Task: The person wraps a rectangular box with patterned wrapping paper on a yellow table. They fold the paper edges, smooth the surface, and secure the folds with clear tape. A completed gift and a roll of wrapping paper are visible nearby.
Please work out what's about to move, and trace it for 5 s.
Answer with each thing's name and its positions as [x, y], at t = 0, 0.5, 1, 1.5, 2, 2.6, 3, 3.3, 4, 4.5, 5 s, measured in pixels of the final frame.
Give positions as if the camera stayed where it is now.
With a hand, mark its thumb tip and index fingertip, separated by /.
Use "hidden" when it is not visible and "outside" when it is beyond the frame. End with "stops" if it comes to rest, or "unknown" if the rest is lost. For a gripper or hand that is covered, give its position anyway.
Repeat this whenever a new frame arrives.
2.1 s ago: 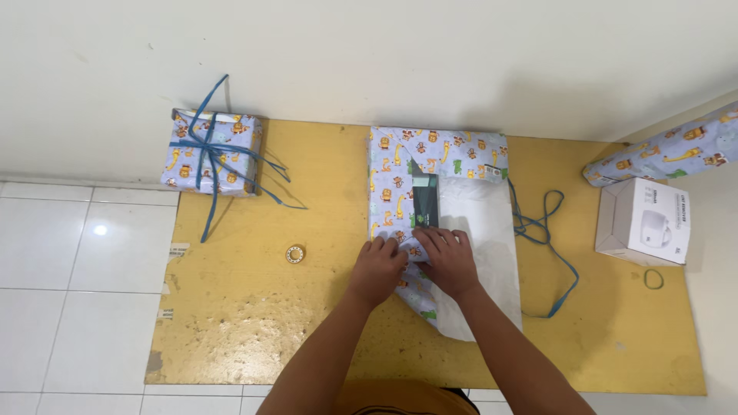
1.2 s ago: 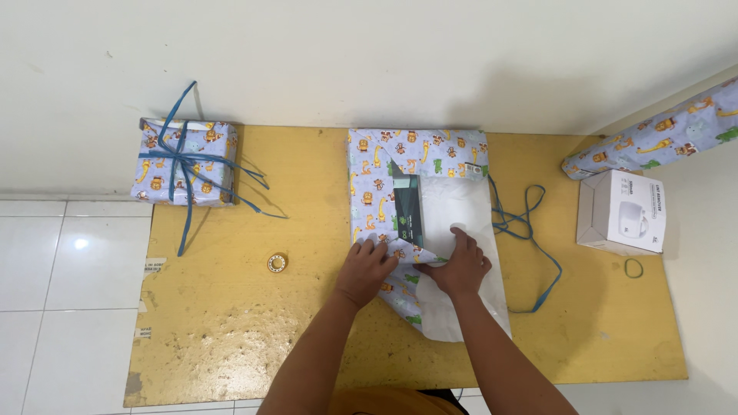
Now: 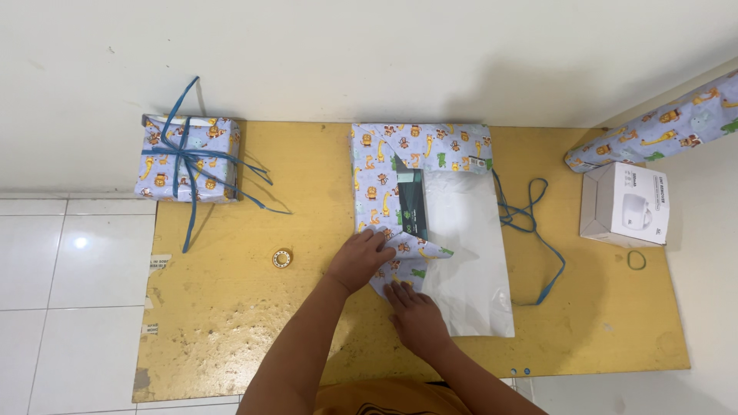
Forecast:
left hand: [380, 258]/[388, 254] [383, 259]/[387, 253] [380, 258]/[390, 253] [379, 258]/[388, 251] [379, 262]/[388, 253] [379, 257]/[391, 248] [380, 257]/[390, 249] [379, 259]/[391, 249] [385, 255]/[387, 251] [386, 254]/[389, 249] [362, 258]/[390, 245]
right hand: [393, 319]/[389, 288] [369, 305]/[376, 271] [390, 334]/[395, 298] [391, 311]/[396, 272] [390, 304]/[402, 273] [414, 279]/[436, 271] [412, 283]/[412, 262] [409, 287]/[400, 278] [382, 290]/[379, 275] [389, 290]/[372, 269] [390, 291]/[370, 265]

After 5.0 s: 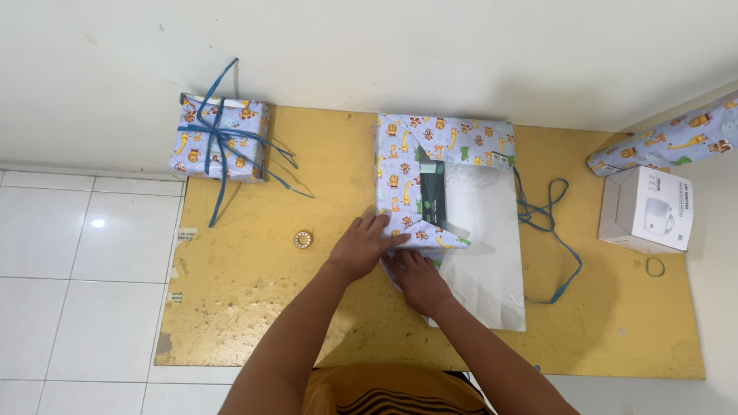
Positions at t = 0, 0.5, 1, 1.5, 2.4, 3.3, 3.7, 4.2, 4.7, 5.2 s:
animal-print wrapping paper sheet: [450, 212] [447, 212] [447, 210] [449, 211] [448, 204] [441, 187] [443, 211] stops
left hand: [380, 247]/[408, 236] [379, 245]/[407, 235] [380, 244]/[406, 234] [379, 244]/[407, 234] [379, 247]/[407, 236] [369, 258]/[405, 241] [370, 254]/[405, 243] [382, 244]/[406, 241] [378, 259]/[406, 239] [376, 241]/[405, 234]
right hand: [405, 282]/[386, 255] [399, 281]/[411, 256] [398, 299]/[415, 262] [426, 332]/[425, 308] [439, 292]/[438, 284] [443, 251]/[440, 249] [420, 319]/[424, 311] [400, 276]/[383, 254] [403, 281]/[382, 255] [393, 294]/[389, 262]

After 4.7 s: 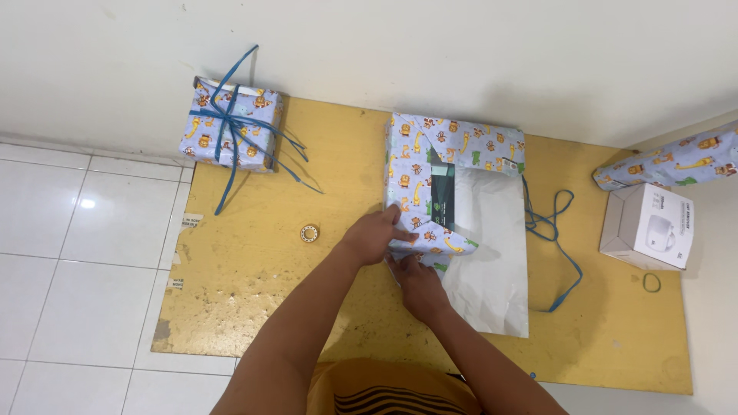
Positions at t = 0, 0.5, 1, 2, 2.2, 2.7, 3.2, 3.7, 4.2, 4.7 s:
left hand: [386, 258]/[415, 240] [386, 239]/[416, 235] [415, 248]/[418, 238] [407, 236]/[410, 226] [412, 241]/[410, 227] [413, 242]/[406, 234] [409, 255]/[404, 242] [408, 245]/[404, 238] [407, 240]/[406, 232] [407, 239]/[421, 227]
right hand: [407, 282]/[389, 254] [398, 293]/[396, 262] [399, 283]/[398, 270] [432, 257]/[428, 245] [438, 261]/[432, 252] [434, 246]/[434, 242] [433, 227]/[435, 230] [450, 246]/[487, 226] [459, 243]/[466, 238] [456, 241]/[450, 230]

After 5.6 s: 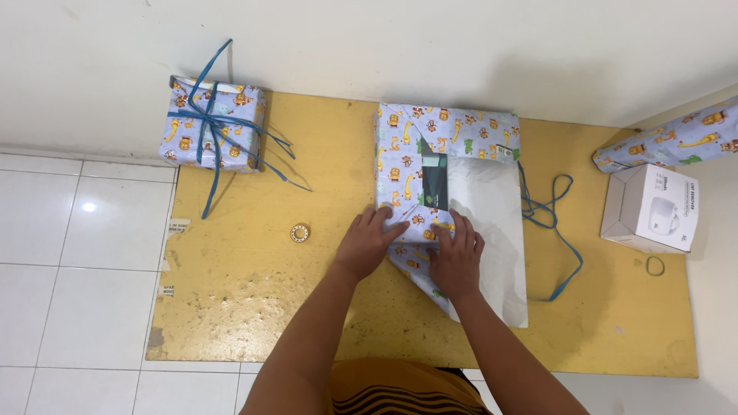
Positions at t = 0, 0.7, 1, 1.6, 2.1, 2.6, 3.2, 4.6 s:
right hand: [433, 254]/[433, 229] [417, 247]/[434, 228] [420, 247]/[432, 221] [422, 249]/[432, 218] [424, 250]/[430, 218] [420, 250]/[427, 218] [402, 256]/[402, 231] [429, 323]/[431, 310]

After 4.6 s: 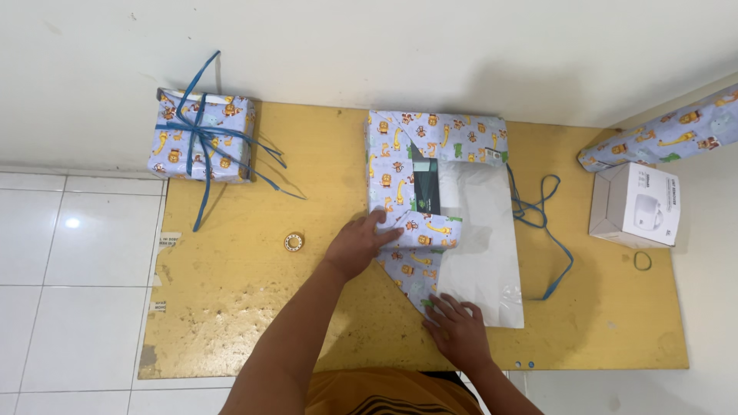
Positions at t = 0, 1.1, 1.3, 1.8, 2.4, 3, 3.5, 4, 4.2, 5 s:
animal-print wrapping paper sheet: [443, 211] [442, 193] [442, 188] [440, 185] [441, 183] [443, 178] stops
left hand: [374, 248]/[400, 232] [378, 246]/[401, 231] [377, 245]/[403, 231] [368, 251]/[402, 234] [408, 260]/[401, 235] [412, 243]/[405, 236] [409, 239]/[405, 235] [409, 239]/[404, 234] [403, 239]/[401, 228] [374, 246]/[372, 238]
right hand: [427, 324]/[428, 311] [453, 272]/[455, 272] [457, 260]/[455, 259] [459, 249]/[457, 248] [448, 219]/[447, 217] [432, 200]/[437, 199] [434, 201]/[441, 189] [418, 217]/[424, 204] [412, 225]/[421, 207] [415, 228]/[422, 206]

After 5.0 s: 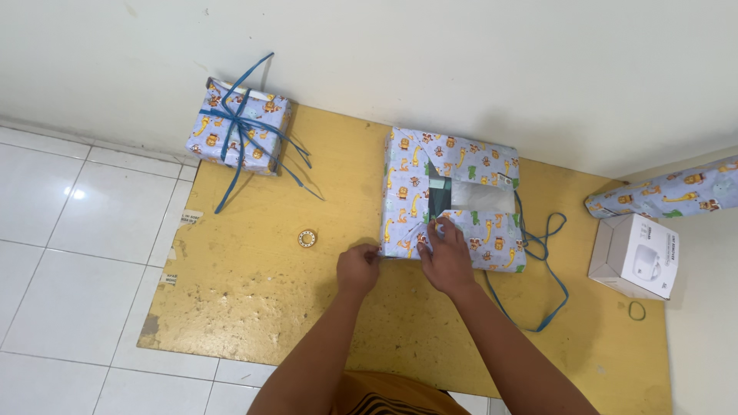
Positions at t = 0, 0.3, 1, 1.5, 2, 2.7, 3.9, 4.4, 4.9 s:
animal-print wrapping paper sheet: [452, 201] [451, 202] [453, 201] [450, 209] [453, 227] [452, 228] [452, 228] [452, 218] [451, 203]
left hand: [377, 256]/[377, 249] [378, 257]/[375, 255] [397, 255]/[402, 252] [395, 255]/[399, 250] [396, 254]/[400, 248] [397, 252]/[400, 252] [398, 250]/[399, 252] [397, 251]/[400, 249] [396, 257]/[397, 252]
right hand: [420, 246]/[430, 226] [421, 246]/[430, 227] [418, 247]/[430, 223] [388, 287]/[390, 265] [378, 290]/[383, 269] [378, 297]/[381, 269] [425, 322]/[422, 303] [443, 301]/[440, 298] [448, 258]/[446, 257]

